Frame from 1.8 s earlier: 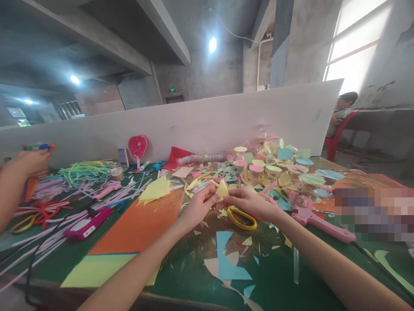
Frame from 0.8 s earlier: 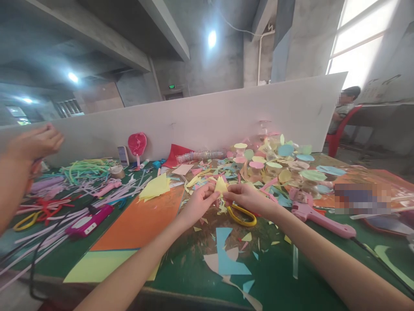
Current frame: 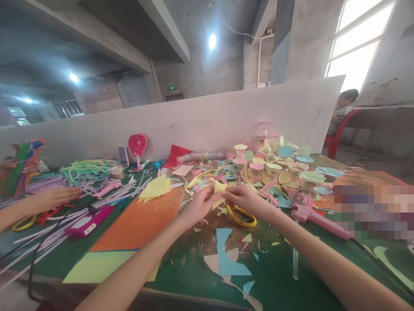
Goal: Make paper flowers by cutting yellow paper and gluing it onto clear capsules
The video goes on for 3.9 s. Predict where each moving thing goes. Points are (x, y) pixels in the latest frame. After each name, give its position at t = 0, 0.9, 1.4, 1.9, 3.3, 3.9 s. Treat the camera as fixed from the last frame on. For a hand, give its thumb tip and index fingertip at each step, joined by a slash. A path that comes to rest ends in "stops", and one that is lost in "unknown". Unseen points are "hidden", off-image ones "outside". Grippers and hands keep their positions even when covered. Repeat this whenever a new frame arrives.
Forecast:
small yellow paper square: (219, 187) (220, 189) (221, 188) (221, 187) (193, 173) (184, 172)
scissors with yellow and red handles: (239, 214) (239, 214) (239, 214) (239, 214) hidden (230, 194)
left hand: (220, 193)/(221, 197) (222, 196)/(222, 201) (222, 194)/(220, 202) (221, 193)/(217, 199) (198, 179)/(196, 183) (188, 177)/(186, 181)

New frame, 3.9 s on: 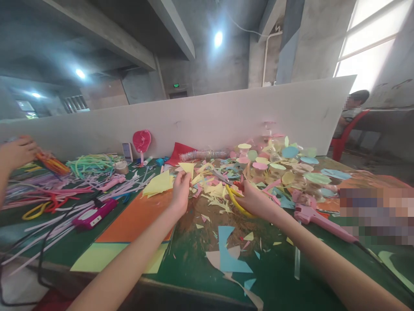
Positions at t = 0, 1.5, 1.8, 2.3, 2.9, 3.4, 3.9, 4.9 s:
small yellow paper square: (188, 169) (206, 177) (207, 178) (208, 178) (209, 180) (207, 180) (204, 178) (195, 171)
left hand: (191, 174)/(190, 178) (204, 180)/(205, 183) (205, 182)/(206, 185) (203, 181)/(206, 186) (206, 184)/(205, 189) (206, 185)/(205, 190) (203, 180)/(202, 182) (194, 174)/(194, 176)
right hand: (230, 195)/(238, 189) (238, 201)/(239, 189) (237, 201)/(238, 189) (237, 201)/(239, 190) (238, 200)/(240, 190) (238, 199)/(238, 189) (238, 198)/(237, 188) (230, 195)/(237, 195)

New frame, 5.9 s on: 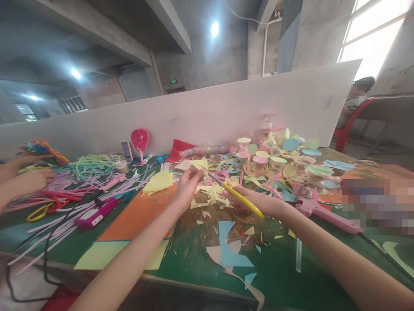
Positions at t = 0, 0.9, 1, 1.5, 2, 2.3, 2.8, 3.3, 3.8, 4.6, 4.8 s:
small yellow paper square: (200, 165) (203, 167) (203, 167) (203, 167) (204, 169) (205, 167) (208, 169) (207, 169) (209, 172) (203, 175) (195, 175)
left hand: (204, 171)/(200, 175) (206, 172)/(203, 177) (206, 172)/(203, 177) (205, 173)/(202, 177) (208, 175)/(204, 178) (207, 174)/(206, 177) (209, 175)/(209, 178) (208, 175)/(207, 179) (210, 177)/(209, 181) (208, 177)/(203, 187) (203, 175)/(199, 183)
right hand: (223, 196)/(229, 200) (221, 198)/(227, 203) (221, 198)/(228, 203) (221, 199)/(228, 202) (219, 198)/(229, 203) (220, 197)/(232, 203) (220, 195)/(230, 201) (217, 196)/(232, 203) (216, 196)/(231, 203) (219, 195)/(239, 204) (223, 188)/(241, 199)

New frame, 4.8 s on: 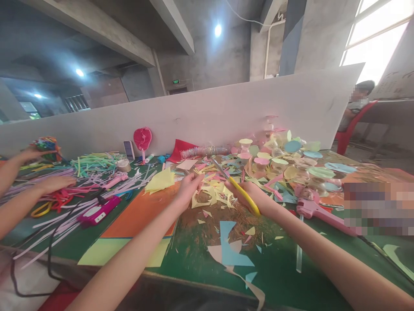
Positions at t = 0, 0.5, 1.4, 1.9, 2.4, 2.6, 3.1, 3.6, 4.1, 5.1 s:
small yellow paper square: (197, 175) (217, 179) (218, 173) stops
scissors with yellow and red handles: (235, 185) (239, 183) (238, 198) (238, 201) (239, 202) (239, 203) (240, 203) stops
left hand: (205, 175)/(201, 183) (216, 183)/(215, 181) (217, 174)/(217, 170) (220, 175)/(219, 172) stops
right hand: (224, 188)/(243, 199) (226, 185)/(245, 195) (240, 200)/(244, 203) (241, 197)/(242, 200) (237, 194)/(237, 198) (238, 199)/(237, 202) (242, 189)/(243, 195) (261, 169)/(261, 177) (259, 164)/(259, 169) (247, 178)/(248, 183)

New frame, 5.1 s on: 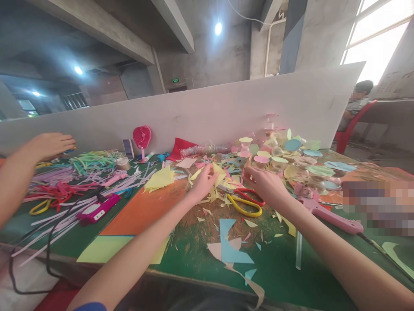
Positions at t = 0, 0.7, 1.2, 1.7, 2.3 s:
small yellow paper square: (219, 174) (219, 174) (224, 177) (227, 180) (231, 180)
left hand: (218, 174)/(218, 171) (219, 174)/(219, 172) (224, 177)/(225, 174) (230, 180)/(229, 176) (230, 178)/(227, 176)
right hand: (247, 176)/(248, 181) (248, 178)/(248, 182) (238, 181)/(235, 183) (235, 183)/(236, 188) (234, 181)/(243, 188)

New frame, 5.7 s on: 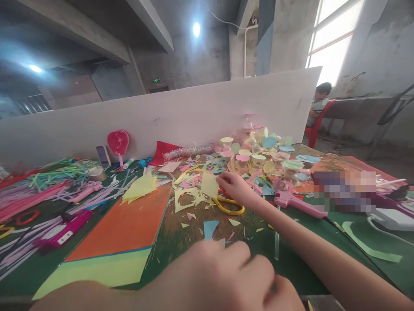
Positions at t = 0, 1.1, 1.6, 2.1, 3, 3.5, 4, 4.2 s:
small yellow paper square: (210, 184) (217, 163) (209, 168) (203, 174) (200, 179) (199, 181) (206, 168) (215, 158)
stack of clear capsules: (179, 153) (180, 152) (178, 153) (176, 153) (173, 153) (171, 154) (165, 156) (175, 158)
left hand: (250, 292)/(257, 285) (170, 156)/(168, 156) unknown
right hand: (216, 180)/(221, 187) (224, 166)/(228, 177) (216, 170)/(220, 183) (210, 174)/(215, 187) (208, 180)/(213, 192) (208, 181)/(212, 194) (214, 169)/(219, 183) (224, 159)/(226, 173)

